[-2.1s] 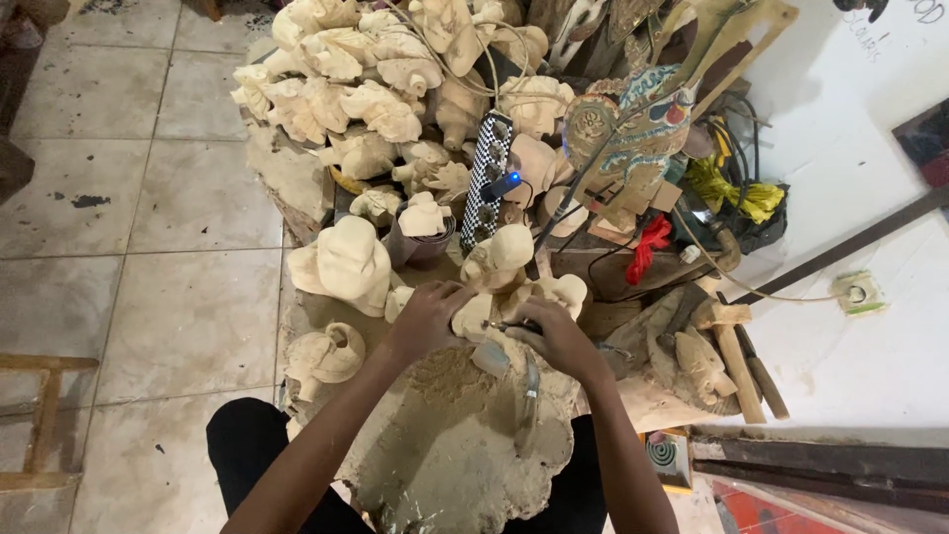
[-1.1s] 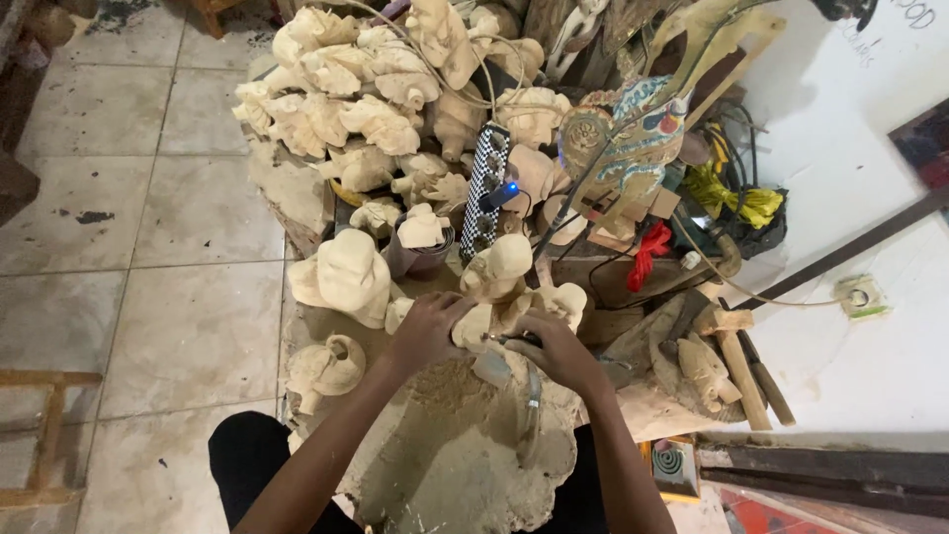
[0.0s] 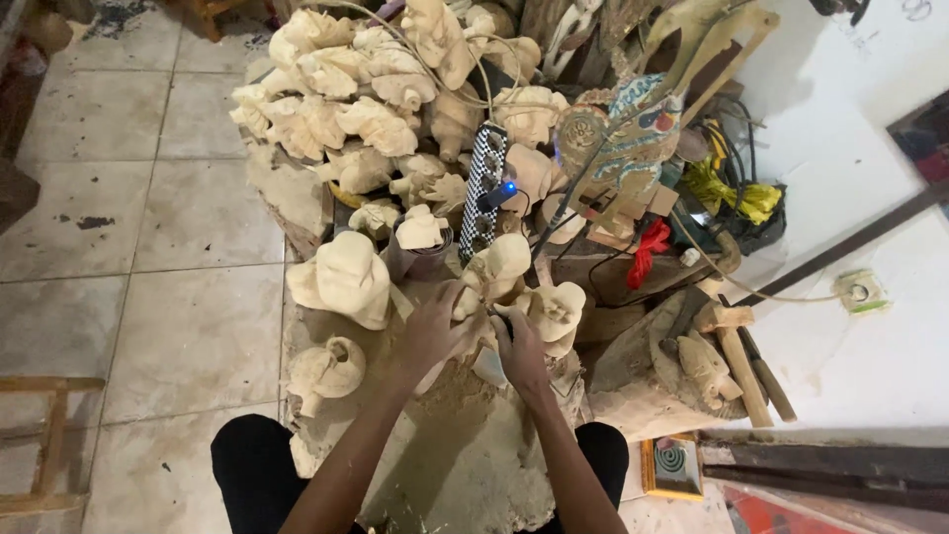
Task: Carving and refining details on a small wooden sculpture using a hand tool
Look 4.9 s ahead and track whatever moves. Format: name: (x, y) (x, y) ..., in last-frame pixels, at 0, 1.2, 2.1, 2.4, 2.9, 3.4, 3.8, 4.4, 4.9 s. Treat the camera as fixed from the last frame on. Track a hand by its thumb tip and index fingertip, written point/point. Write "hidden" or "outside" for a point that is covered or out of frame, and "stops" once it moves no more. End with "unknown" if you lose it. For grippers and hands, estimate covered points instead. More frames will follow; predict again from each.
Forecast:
dark-handled carving knife: (501, 320) (492, 317) (490, 318) (492, 319) (491, 315) (485, 311) stops
left hand: (473, 320)/(469, 281) (467, 320)/(454, 285) (467, 329)/(454, 276) stops
right hand: (492, 314)/(492, 312) (483, 309)/(481, 310) (475, 312)/(478, 313) (478, 310)/(482, 313) (477, 310)/(482, 311) (472, 308)/(476, 309) (475, 307)/(478, 309) (473, 305)/(474, 307) (482, 306)/(484, 306)

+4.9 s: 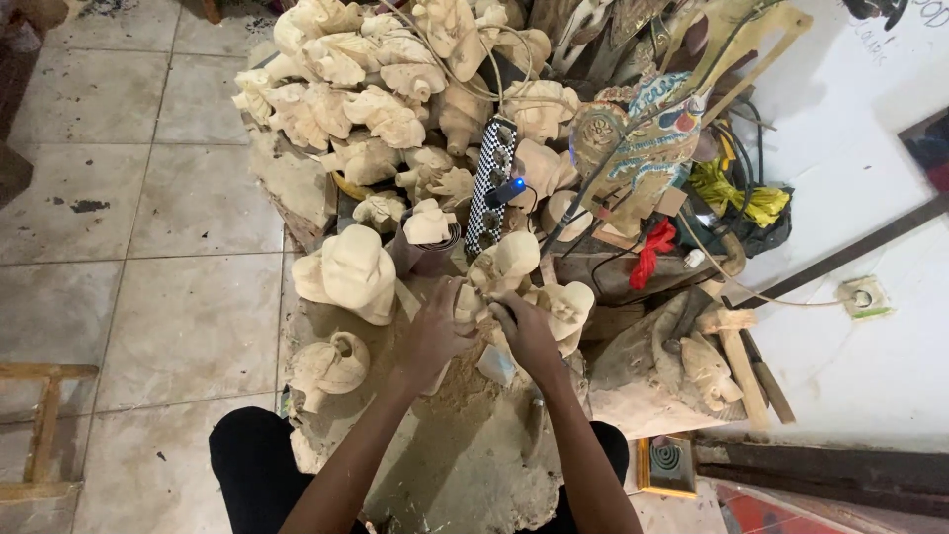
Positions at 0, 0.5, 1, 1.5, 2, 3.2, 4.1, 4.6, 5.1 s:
dark-handled carving knife: (500, 307) (501, 312) (504, 313) (503, 319) (502, 320) (499, 320) (493, 327) stops
left hand: (477, 334)/(465, 279) (477, 332)/(465, 282) (476, 334)/(465, 280) (479, 333)/(469, 279) (481, 337)/(467, 280) (466, 321)/(463, 278) (470, 328)/(455, 269) (461, 328)/(452, 265) (473, 329)/(460, 268)
right hand: (491, 305)/(492, 305) (487, 308)/(489, 311) (491, 306)/(490, 307) (496, 310)/(492, 305) (492, 312)/(490, 306) (489, 317)/(488, 302) (488, 327)/(486, 314) (487, 325)/(484, 318) (483, 326)/(478, 318)

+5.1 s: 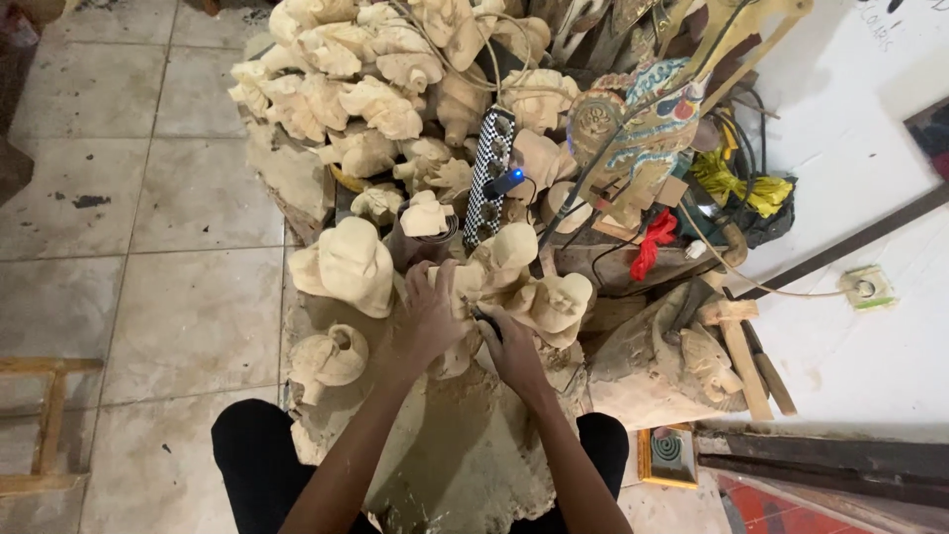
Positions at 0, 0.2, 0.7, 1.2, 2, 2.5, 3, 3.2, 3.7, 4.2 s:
dark-handled carving knife: (488, 320) (489, 321) (489, 320) (493, 308) (494, 299) (488, 312) (492, 300) (490, 308) (493, 294) (495, 311)
right hand: (480, 317)/(475, 310) (479, 320)/(476, 311) (480, 319)/(476, 315) (490, 310)/(486, 301) (491, 298)/(488, 284) (481, 315)/(477, 304) (487, 296)/(486, 286) (485, 309)/(481, 300) (487, 293)/(485, 282) (481, 312)/(480, 309)

